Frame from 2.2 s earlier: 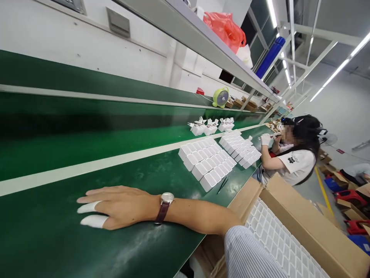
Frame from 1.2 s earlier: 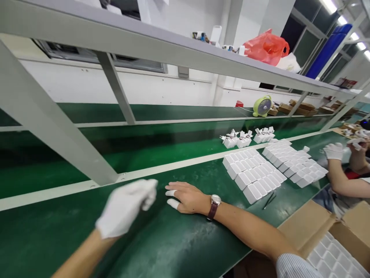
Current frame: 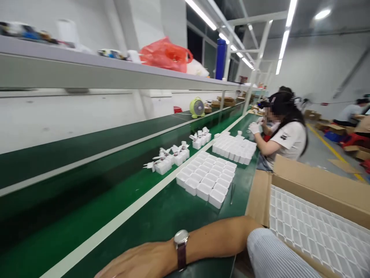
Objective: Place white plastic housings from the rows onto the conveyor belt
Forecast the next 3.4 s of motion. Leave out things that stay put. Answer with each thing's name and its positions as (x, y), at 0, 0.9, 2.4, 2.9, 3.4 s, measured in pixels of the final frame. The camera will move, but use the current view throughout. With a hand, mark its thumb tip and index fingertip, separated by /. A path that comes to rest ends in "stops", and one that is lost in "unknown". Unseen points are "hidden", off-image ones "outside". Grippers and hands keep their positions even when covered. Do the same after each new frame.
left hand: (172, 229)/(176, 233) outside/(136, 277) outside/(133, 272) outside outside

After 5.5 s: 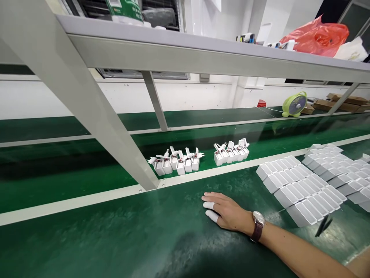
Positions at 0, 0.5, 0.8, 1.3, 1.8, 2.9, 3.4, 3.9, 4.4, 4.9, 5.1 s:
white plastic housing: (300, 215) (300, 215) (300, 215) (300, 215) (300, 215) (300, 215) (300, 215) (300, 215) (304, 219) (266, 218) (224, 209)
right hand: (210, 214)/(204, 206) (210, 221)/(205, 211) (209, 221)/(205, 211) (213, 215)/(206, 207) (213, 214)/(204, 203) (211, 214)/(200, 206) (209, 218)/(200, 204) (263, 216)/(256, 202) (313, 226)/(310, 222) (271, 223)/(265, 217) (241, 215)/(232, 214)

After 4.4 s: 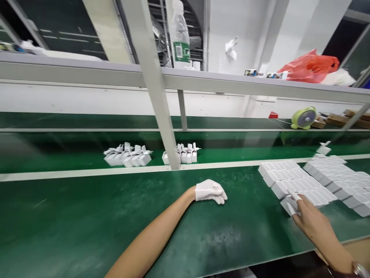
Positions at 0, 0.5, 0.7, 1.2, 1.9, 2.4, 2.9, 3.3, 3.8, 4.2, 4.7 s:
white plastic housing: (290, 205) (258, 200) (226, 187) (202, 174) (199, 172) stops
left hand: (224, 193)/(226, 197) (228, 191)/(230, 188) (227, 198)/(227, 174) (205, 177)/(203, 170) (203, 176)/(200, 168) (206, 175)/(199, 166) (219, 185)/(210, 172) (218, 189)/(212, 193) (219, 193)/(214, 196) (216, 195)/(217, 198) (217, 196)/(218, 198)
right hand: (297, 211)/(295, 208) (262, 203)/(257, 199) (239, 192)/(232, 191) (224, 179)/(219, 173) (223, 184)/(218, 176) (224, 184)/(217, 177) (226, 184)/(218, 177) (226, 185)/(218, 176) (224, 184)/(218, 174) (220, 188)/(218, 177) (220, 188)/(219, 179)

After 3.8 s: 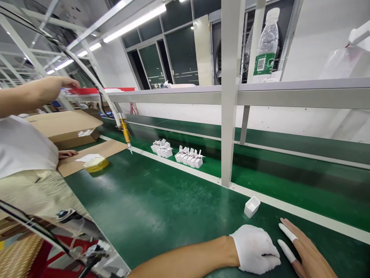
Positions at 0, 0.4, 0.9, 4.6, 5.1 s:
left hand: (281, 264)/(271, 262) (276, 263)/(276, 269) (278, 268)/(278, 270) (274, 258)/(278, 262) (254, 217)/(248, 198)
right hand: (290, 248)/(282, 225) (284, 253)/(282, 231) (283, 254)/(282, 235) (302, 260)/(294, 256) (284, 243)/(280, 231)

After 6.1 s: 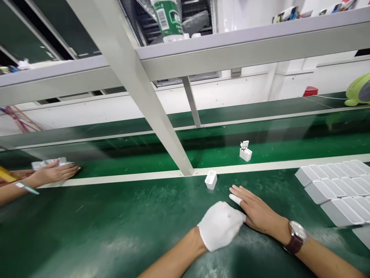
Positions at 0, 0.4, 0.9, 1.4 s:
left hand: (238, 222)/(235, 225) (241, 222)/(235, 224) (241, 221)/(243, 216) (239, 219)/(245, 212)

